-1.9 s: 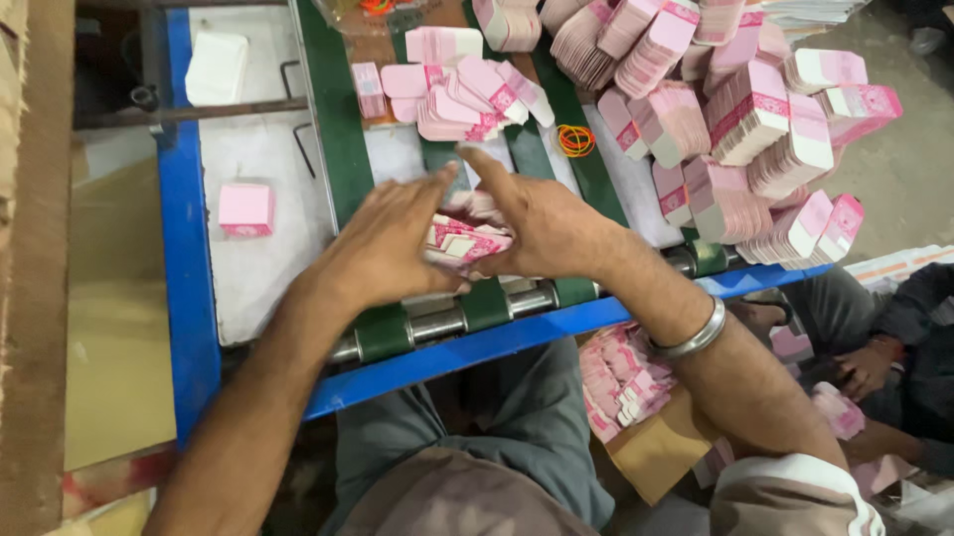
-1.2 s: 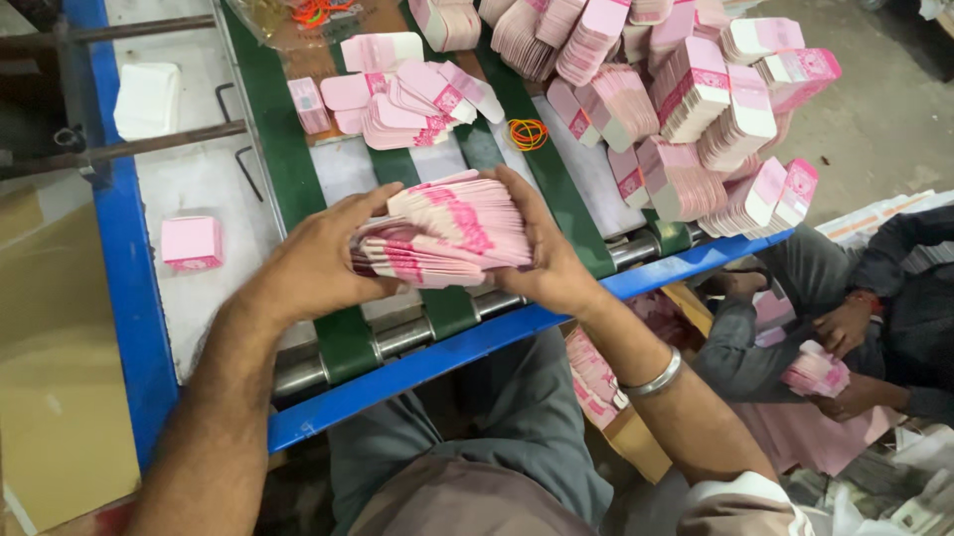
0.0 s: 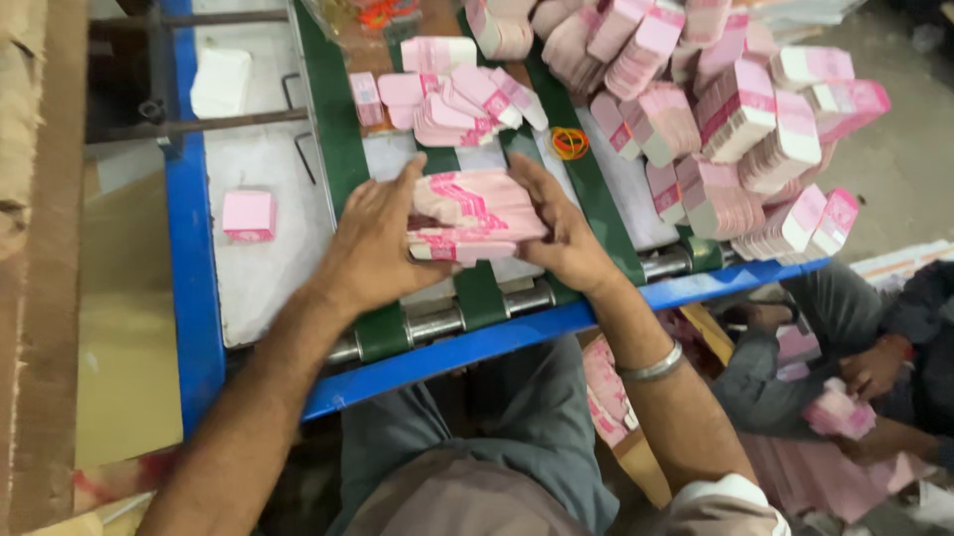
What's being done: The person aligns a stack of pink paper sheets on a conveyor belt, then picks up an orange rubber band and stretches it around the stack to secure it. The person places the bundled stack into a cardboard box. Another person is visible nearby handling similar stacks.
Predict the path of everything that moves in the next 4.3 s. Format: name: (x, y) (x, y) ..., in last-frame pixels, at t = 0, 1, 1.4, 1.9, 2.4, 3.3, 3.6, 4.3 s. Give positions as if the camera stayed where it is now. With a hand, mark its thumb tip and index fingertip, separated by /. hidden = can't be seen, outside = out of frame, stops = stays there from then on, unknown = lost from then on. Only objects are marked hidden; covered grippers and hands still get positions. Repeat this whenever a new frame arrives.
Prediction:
stack of pink paper sheets: (473, 216) (471, 218) (469, 210) (465, 209) (461, 198) stops
left hand: (451, 271)/(416, 155) (465, 288)/(407, 151) (465, 269)/(402, 152) (458, 261)/(403, 144) (454, 259)/(393, 145) (448, 253)/(405, 145) (448, 261)/(411, 145) (448, 260)/(421, 155)
right hand: (521, 252)/(516, 158) (532, 197)/(510, 168) (565, 197)/(511, 164) (551, 213)/(506, 165) (499, 222)/(508, 158) (487, 246)/(513, 159) (502, 260)/(520, 160) (526, 244)/(532, 238)

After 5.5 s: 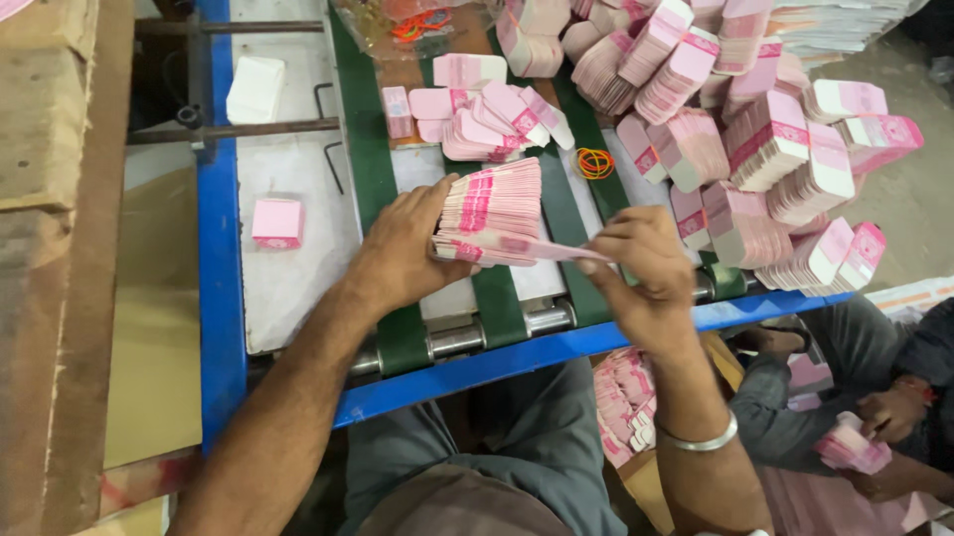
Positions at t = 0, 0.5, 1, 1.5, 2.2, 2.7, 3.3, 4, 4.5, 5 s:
stack of pink paper sheets: (489, 213) (493, 216) (489, 214) (495, 220) (501, 241) (493, 244) (538, 224) (528, 242) (507, 249) (516, 245)
few loose pink paper sheets: (534, 249) (567, 57) (488, 89) stops
left hand: (476, 269)/(453, 172) (478, 274)/(459, 175) (482, 267)/(443, 159) (487, 273)/(446, 162) (498, 295)/(464, 197) (492, 297)/(479, 199) (546, 296)/(510, 186) (510, 291)/(515, 206) (506, 298)/(484, 186) (500, 294)/(474, 225)
right hand: (576, 261)/(587, 245) (635, 88)/(631, 70) (533, 205)/(536, 153) (497, 261)/(525, 185) (510, 296)/(510, 187) (502, 283)/(496, 212) (547, 276)/(559, 201) (519, 298)/(529, 212) (514, 290)/(520, 208) (522, 281)/(544, 182)

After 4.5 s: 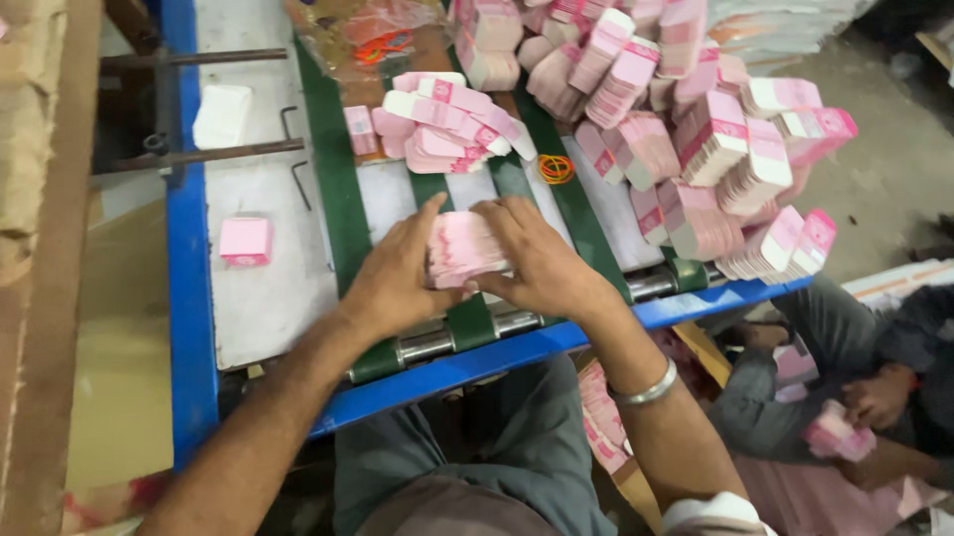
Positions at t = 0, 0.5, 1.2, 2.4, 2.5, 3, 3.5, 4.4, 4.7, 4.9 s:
stack of pink paper sheets: (467, 249) (476, 244) (477, 240) (483, 250) (487, 251) (488, 254) stops
left hand: (471, 295)/(441, 192) (466, 293)/(437, 229) (476, 301)/(413, 191) (472, 291)/(446, 241) (462, 296)/(450, 235) (463, 268)/(460, 215) (466, 264)/(460, 223) stops
right hand: (476, 287)/(475, 209) (481, 276)/(497, 184) (534, 233)/(516, 192) (530, 238)/(522, 198) (540, 240)/(527, 194) (537, 235)/(520, 214) (525, 317)/(529, 296) (496, 322)/(489, 309) (488, 323)/(487, 314) (489, 325)/(486, 314)

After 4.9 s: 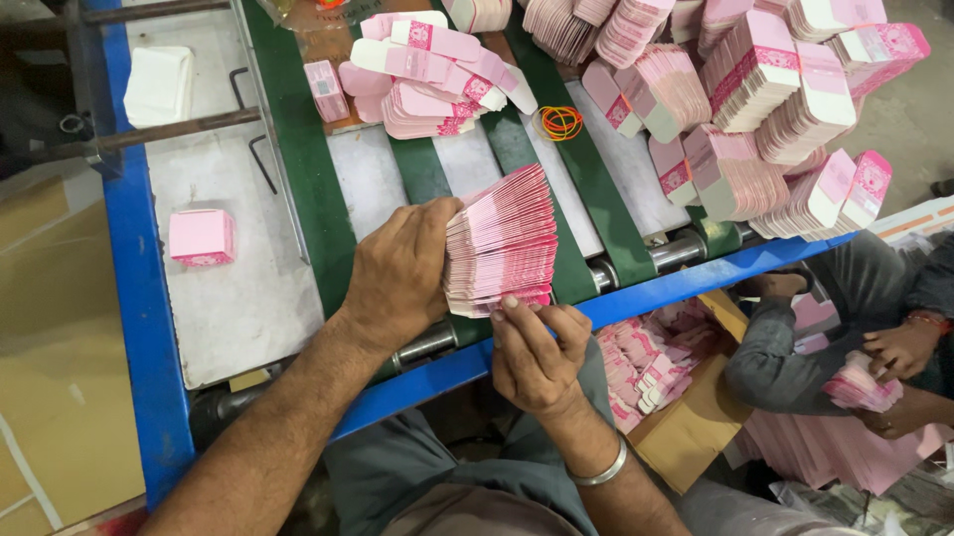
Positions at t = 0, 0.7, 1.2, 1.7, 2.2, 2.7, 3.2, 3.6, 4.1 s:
right hand: (500, 321)/(498, 311) (493, 323)/(499, 294) (493, 318)/(496, 294) (496, 319)/(499, 295) (493, 323)/(496, 305) (497, 322)/(497, 302) stops

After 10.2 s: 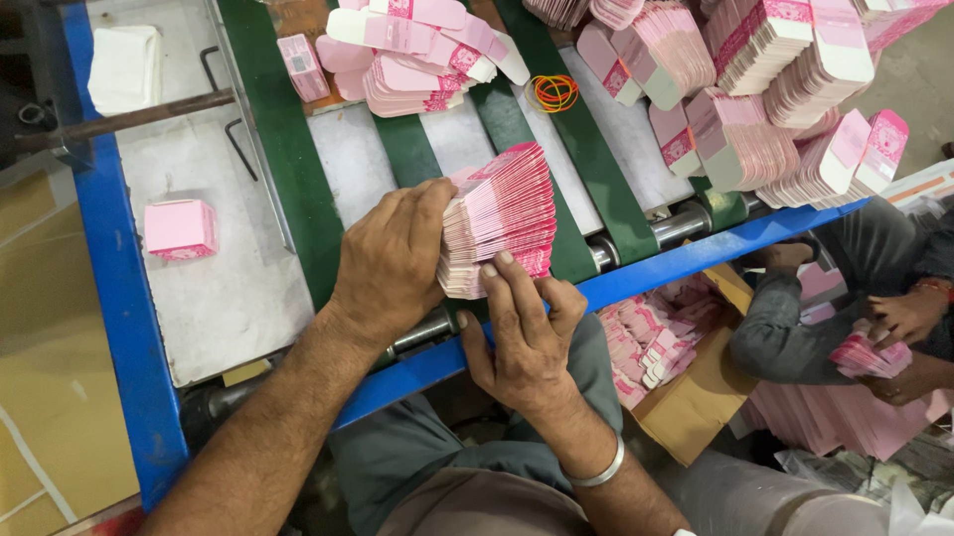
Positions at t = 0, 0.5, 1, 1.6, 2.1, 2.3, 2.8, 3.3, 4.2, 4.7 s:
right hand: (468, 307)/(489, 269) (470, 306)/(497, 259) (471, 302)/(490, 256) (473, 300)/(489, 261) (471, 302)/(494, 260) (477, 297)/(502, 245) (475, 295)/(497, 246) (481, 299)/(494, 255) (481, 297)/(503, 240) (481, 296)/(493, 239)

